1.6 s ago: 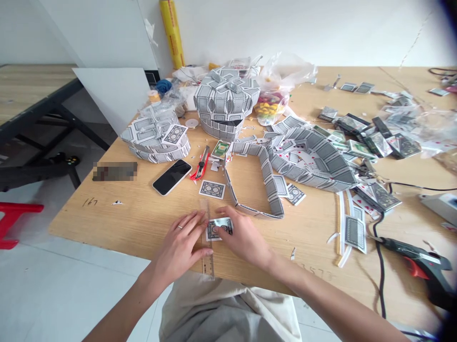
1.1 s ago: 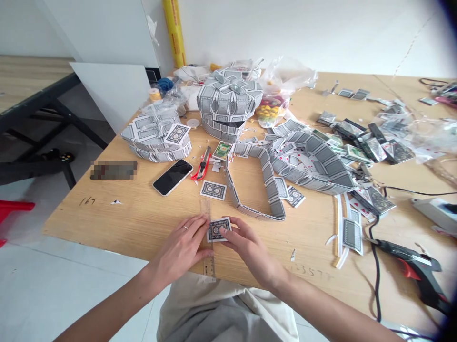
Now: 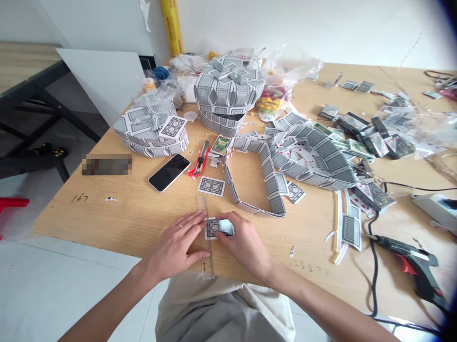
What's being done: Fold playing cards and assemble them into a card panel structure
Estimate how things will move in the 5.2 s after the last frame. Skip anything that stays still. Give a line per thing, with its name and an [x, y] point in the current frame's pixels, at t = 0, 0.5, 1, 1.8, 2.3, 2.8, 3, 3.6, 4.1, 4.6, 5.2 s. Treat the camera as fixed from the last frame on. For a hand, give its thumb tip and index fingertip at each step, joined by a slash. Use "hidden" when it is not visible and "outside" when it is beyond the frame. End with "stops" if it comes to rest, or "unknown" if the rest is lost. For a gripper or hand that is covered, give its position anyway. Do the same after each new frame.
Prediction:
queen of diamonds playing card: [218, 228] [218, 227] [218, 228] [219, 228] [218, 227] [218, 228] [218, 227] [214, 228] [204, 228] [204, 230] [219, 229]
left hand: [207, 250]/[208, 225] [206, 251]/[209, 227] [207, 251]/[209, 227] [207, 252]/[209, 228] [207, 252]/[208, 230] [208, 253]/[210, 232] [207, 252]/[211, 233] [208, 252]/[212, 232] [207, 251]/[213, 233] [205, 251]/[209, 234] [199, 242]/[207, 227]
right hand: [221, 232]/[214, 221] [220, 231]/[213, 221] [220, 231]/[213, 220] [220, 233]/[214, 222] [221, 233]/[213, 222] [220, 233]/[214, 221] [221, 234]/[214, 220] [214, 220]/[216, 215] [220, 220]/[208, 226] [222, 208]/[213, 216] [229, 231]/[216, 224]

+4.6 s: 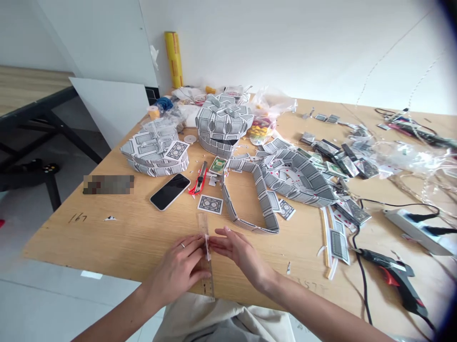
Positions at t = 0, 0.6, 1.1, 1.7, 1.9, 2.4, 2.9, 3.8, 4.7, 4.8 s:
queen of diamonds playing card: [207, 247] [218, 245] [218, 233] [231, 226] stops
jack of diamonds playing card: [210, 204] [210, 204] [210, 204] [205, 210] [200, 227] [211, 258] stops
clear plastic ruler: [206, 255] [204, 255] [202, 254] [195, 262] [192, 263] [196, 252] stops
left hand: [205, 271]/[210, 252] [201, 261]/[208, 245] [212, 302]/[206, 248] [199, 306]/[198, 252] [194, 306]/[194, 254] [198, 295]/[198, 249] [204, 293]/[203, 248] [204, 293]/[204, 251] [199, 278]/[205, 252] [199, 277]/[204, 251]
right hand: [224, 225]/[214, 233] [229, 249]/[217, 241] [222, 231]/[213, 227] [212, 211]/[204, 204] [201, 223]/[192, 215] [216, 251]/[204, 250] [209, 254]/[207, 251] stops

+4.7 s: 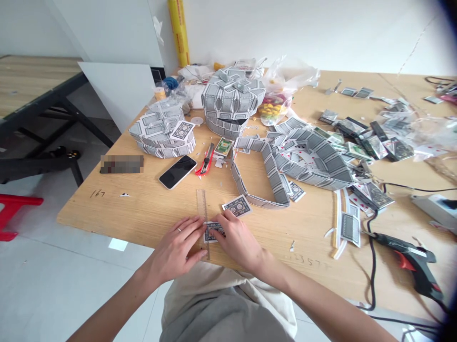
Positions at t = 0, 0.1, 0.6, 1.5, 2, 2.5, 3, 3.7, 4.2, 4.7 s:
jack of diamonds playing card: [215, 232] [215, 232] [215, 231] [212, 231] [202, 232] [205, 233] [210, 234] [264, 176] [296, 104] [316, 98]
clear plastic ruler: [203, 225] [202, 225] [203, 226] [203, 226] [203, 224] [203, 225] [199, 238] [212, 221] stops
left hand: [204, 248]/[210, 227] [204, 248]/[209, 226] [205, 248]/[207, 233] [206, 251]/[208, 231] [207, 251]/[209, 231] [206, 252]/[208, 233] [198, 244]/[206, 224] [259, 180]/[251, 185] [286, 120]/[271, 120] [290, 143]/[295, 131]
right hand: [214, 229]/[211, 226] [213, 229]/[211, 227] [214, 229]/[212, 227] [223, 214]/[215, 224] [222, 225]/[211, 233] [217, 203]/[214, 209] [213, 231]/[211, 232] [267, 170]/[265, 170] [280, 145]/[284, 130] [306, 132]/[303, 132]

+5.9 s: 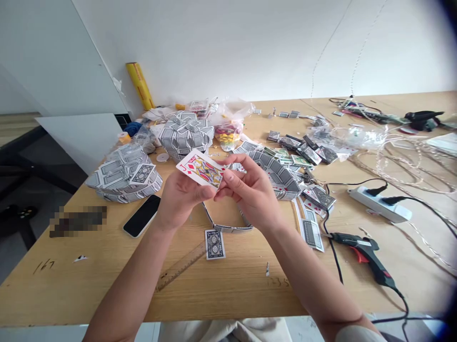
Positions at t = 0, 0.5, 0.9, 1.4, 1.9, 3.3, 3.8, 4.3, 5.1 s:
jack of diamonds playing card: [202, 171] [200, 173] [198, 177] [200, 180] [203, 176] [212, 206] [215, 208] stops
left hand: [216, 189]/[218, 166] [226, 203]/[219, 168] [223, 206]/[217, 164] [224, 209]/[218, 165] [224, 205]/[217, 174] [208, 218]/[201, 202] [208, 219]/[204, 203] [212, 220]/[212, 208] [212, 223]/[211, 215]
right hand: [224, 171]/[224, 166] [220, 175]/[235, 168] [215, 183]/[234, 175] [222, 179]/[233, 176] [222, 174]/[230, 175] [221, 200]/[219, 206] [226, 202]/[225, 210] [223, 208]/[223, 206] [211, 213]/[218, 200]

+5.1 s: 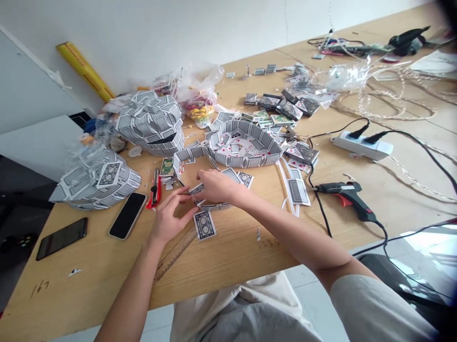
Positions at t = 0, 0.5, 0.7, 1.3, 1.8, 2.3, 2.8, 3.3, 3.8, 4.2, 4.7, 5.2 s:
queen of diamonds playing card: [204, 225] [204, 225] [204, 225] [204, 225] [189, 231] [188, 231] [195, 225] [196, 222] [199, 217] [191, 220] [215, 207] [220, 197]
left hand: [195, 207]/[193, 199] [196, 213]/[187, 216] [207, 233]/[193, 217] [193, 222]/[192, 219] [186, 222]/[186, 224] [189, 217]/[188, 219] [190, 214]/[194, 212] [176, 208]/[191, 204] [190, 209]/[192, 213] [180, 224]/[191, 217] [219, 221]/[218, 206] [226, 201]/[228, 191]
right hand: [192, 198]/[198, 182] [197, 183]/[199, 173] [194, 184]/[196, 176] [190, 207]/[191, 207] [194, 236]/[193, 240] [187, 223]/[189, 218] [196, 212]/[197, 210] [198, 208]/[198, 210] [200, 211]/[196, 209] [196, 213]/[197, 210] [244, 193]/[238, 192] [243, 191]/[238, 189]

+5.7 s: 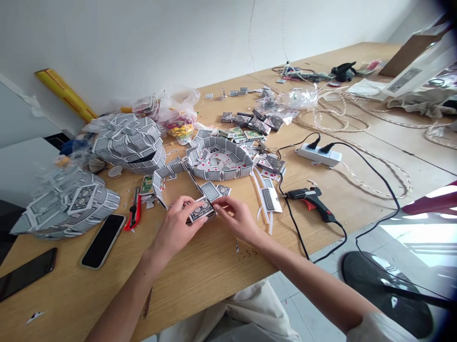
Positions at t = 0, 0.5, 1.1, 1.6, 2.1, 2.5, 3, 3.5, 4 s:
left hand: [203, 216]/[205, 203] [196, 217]/[198, 201] [180, 224]/[177, 209] [173, 229]/[174, 212] [174, 229]/[175, 211] [177, 232]/[173, 208] [173, 227]/[168, 222] [176, 231]/[171, 220] [175, 231]/[171, 223]
right hand: [214, 206]/[211, 207] [212, 206]/[210, 204] [205, 220]/[196, 204] [202, 215]/[199, 208] [203, 220]/[201, 209] [202, 220]/[202, 208] [202, 217]/[202, 208] [203, 221]/[200, 207] [201, 219]/[207, 212]

